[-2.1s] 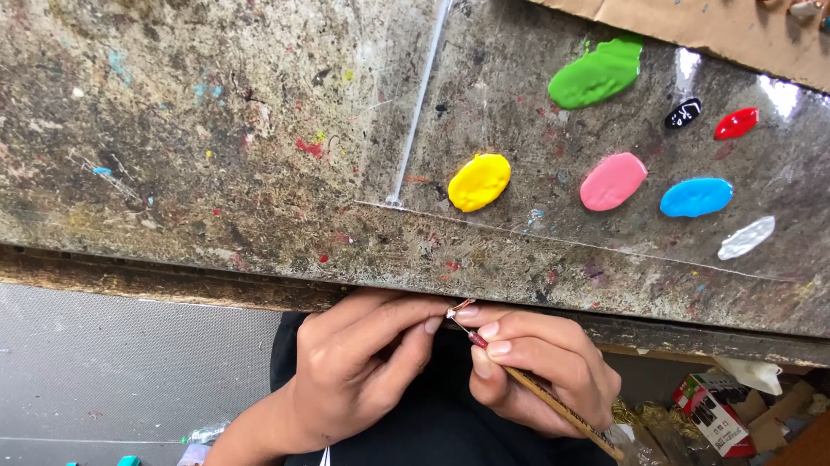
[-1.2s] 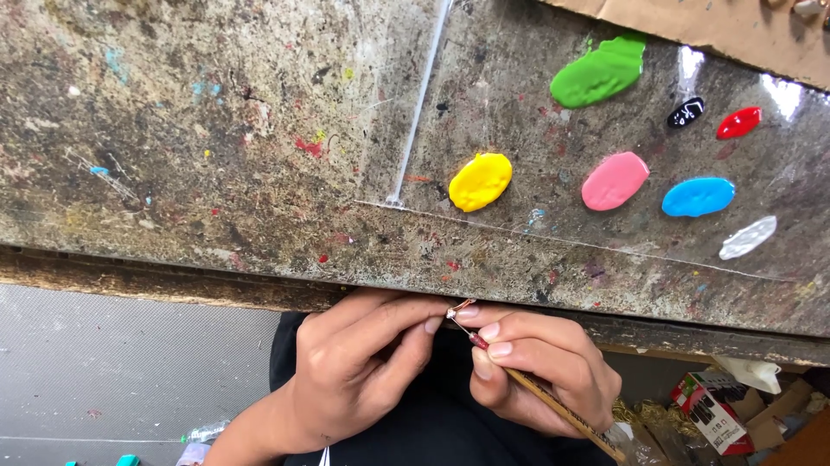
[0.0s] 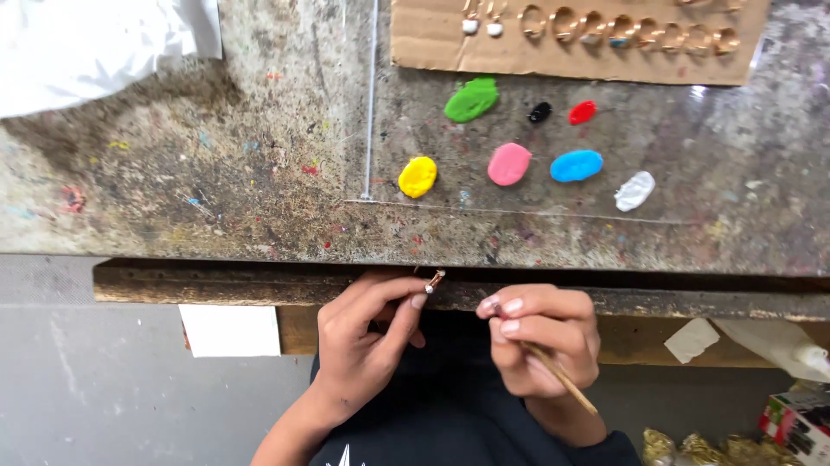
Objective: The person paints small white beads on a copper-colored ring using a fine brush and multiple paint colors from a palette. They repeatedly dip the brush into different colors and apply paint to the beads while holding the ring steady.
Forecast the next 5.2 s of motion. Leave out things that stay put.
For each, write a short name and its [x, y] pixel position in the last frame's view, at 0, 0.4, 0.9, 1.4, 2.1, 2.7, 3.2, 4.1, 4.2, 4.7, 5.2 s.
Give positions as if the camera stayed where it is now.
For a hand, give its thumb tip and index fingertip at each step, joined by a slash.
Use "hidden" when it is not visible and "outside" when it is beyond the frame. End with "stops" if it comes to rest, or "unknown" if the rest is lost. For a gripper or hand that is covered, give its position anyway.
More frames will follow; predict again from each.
copper ring with white beads: [433, 281] [441, 288] [415, 277] [424, 284] [418, 286] [418, 280] stops
fine brush with wooden handle: [545, 361] [647, 380] outside [815, 329] [508, 216] [500, 341] [505, 323] [499, 318] stops
right hand: [499, 326]/[511, 331] [608, 340]/[634, 350] outside [764, 268]/[760, 262] [443, 203]/[450, 192] [451, 340]/[452, 327] [451, 301]/[461, 303] [447, 305]/[460, 299] stops

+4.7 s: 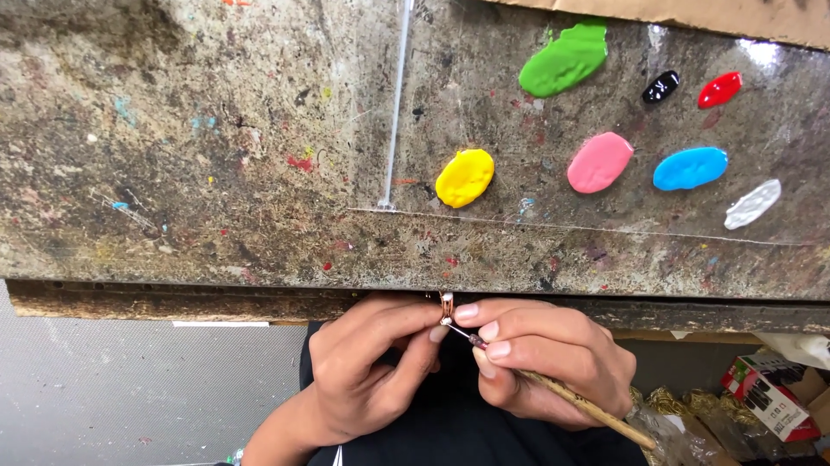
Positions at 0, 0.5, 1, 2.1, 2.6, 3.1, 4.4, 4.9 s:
copper ring with white beads: [446, 308] [447, 309] [447, 308] [446, 311] [443, 319] [442, 333] [459, 323] [446, 358]
fine brush with wooden handle: [551, 384] [550, 384] [548, 383] [548, 390] [556, 408] [607, 443] hidden outside
left hand: [436, 326]/[439, 312] [437, 326]/[440, 313] [436, 326]/[438, 311] [431, 328]/[438, 314] [424, 338]/[433, 324] [419, 355]/[432, 340] [458, 350]/[467, 334] [430, 383]/[447, 378]
right hand: [479, 359]/[496, 349] [476, 356]/[496, 349] [476, 358]/[494, 349] [474, 362]/[496, 355] [493, 383]/[511, 372] [552, 386]/[574, 399] outside outside

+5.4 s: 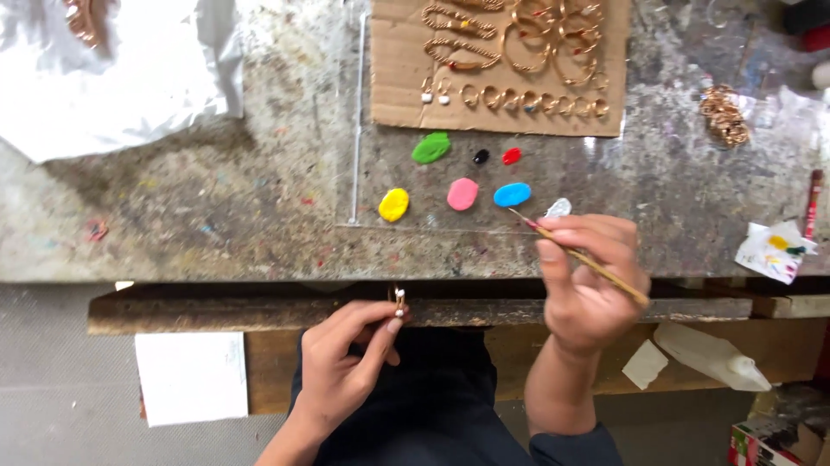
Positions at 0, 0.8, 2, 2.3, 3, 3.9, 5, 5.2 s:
fine brush with wooden handle: [580, 256] [564, 250] [578, 182] [602, 199] [467, 311] stops
left hand: [393, 320]/[401, 315] [384, 318]/[390, 311] [389, 317]/[392, 308] [386, 313]/[390, 304] stops
right hand: [545, 240]/[557, 240] [538, 235]/[557, 238] [550, 161]/[556, 168] [565, 177]/[574, 184] [426, 302]/[439, 302] stops

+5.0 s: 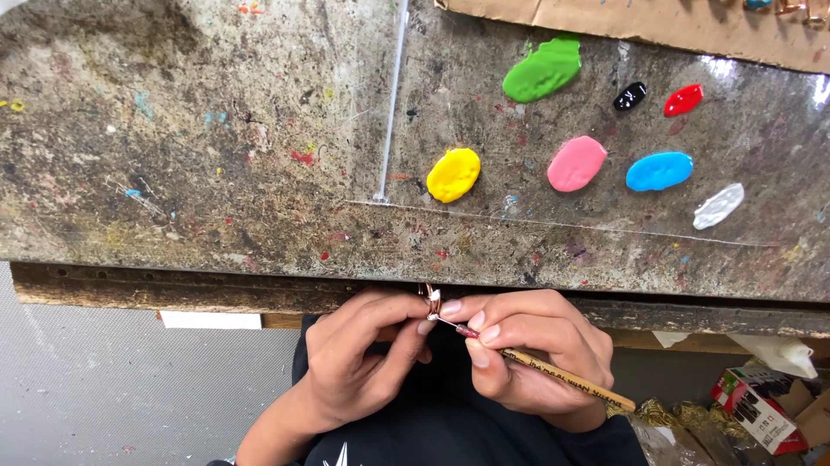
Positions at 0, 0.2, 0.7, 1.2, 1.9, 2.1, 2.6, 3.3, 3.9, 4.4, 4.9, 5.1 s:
fine brush with wooden handle: [536, 364] [535, 363] [529, 365] [524, 369] outside [828, 229] [553, 399] [533, 371] [528, 373] [525, 372] [527, 370] [534, 372]
right hand: [475, 337]/[491, 335] [475, 338]/[491, 336] [472, 337]/[487, 338] [467, 344]/[481, 342] [756, 153]/[779, 173] [748, 149]/[773, 164] [486, 365]/[503, 374] [472, 339]/[482, 337] [464, 342]/[479, 338] [461, 349]/[475, 342] [465, 346]/[482, 340] [471, 345]/[489, 339]

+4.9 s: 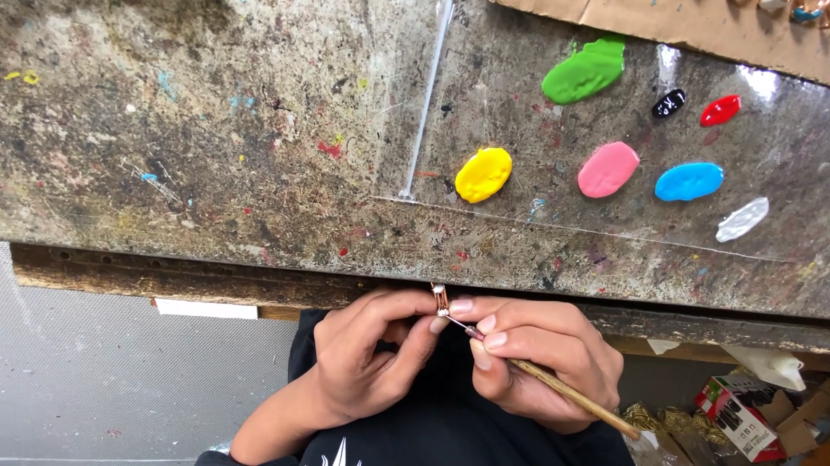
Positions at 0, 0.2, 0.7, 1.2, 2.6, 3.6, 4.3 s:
copper ring with white beads: [441, 300] [444, 302] [450, 314] [454, 317] [455, 302] stops
fine brush with wooden handle: [542, 375] [549, 377] [568, 405] outside [554, 402] [541, 389] [540, 386]
left hand: [437, 318]/[432, 303] [436, 320]/[434, 302] [423, 326]/[437, 308] [426, 334]/[443, 320] [434, 320]/[444, 307] [432, 317]/[444, 299] [430, 318]/[441, 299]
right hand: [479, 349]/[496, 343] [484, 348]/[503, 342] [506, 370]/[525, 369] [826, 214]/outside [490, 363]/[507, 362] [480, 361]/[496, 349] [478, 359]/[500, 347]

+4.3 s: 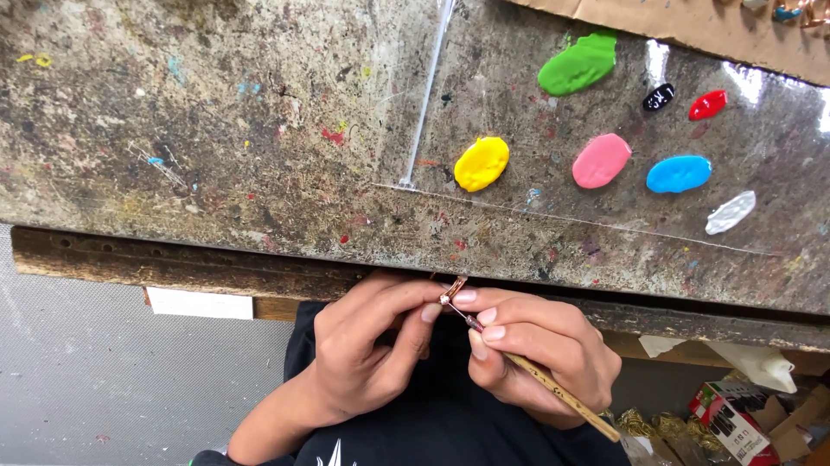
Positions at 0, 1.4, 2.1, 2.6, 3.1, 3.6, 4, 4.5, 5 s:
copper ring with white beads: [453, 289] [449, 290] [448, 290] [447, 290] [448, 291] [447, 291] [448, 293] [454, 318] [446, 298]
fine brush with wooden handle: [533, 370] [526, 371] [523, 371] [523, 371] [523, 370] [522, 368] [550, 385] [611, 444] outside
left hand: [428, 307]/[438, 288] [425, 307]/[436, 289] [425, 305]/[435, 289] [425, 307]/[435, 288] [423, 306]/[433, 290] [423, 307]/[433, 289] [423, 309]/[436, 297] [433, 332]/[450, 328] [432, 317]/[439, 301]
right hand: [474, 345]/[495, 334] [469, 348]/[488, 334] [467, 348]/[485, 334] [466, 346]/[485, 334] [466, 344]/[485, 333] [466, 342]/[485, 331] [494, 349]/[517, 345] [576, 424]/[575, 402] outside

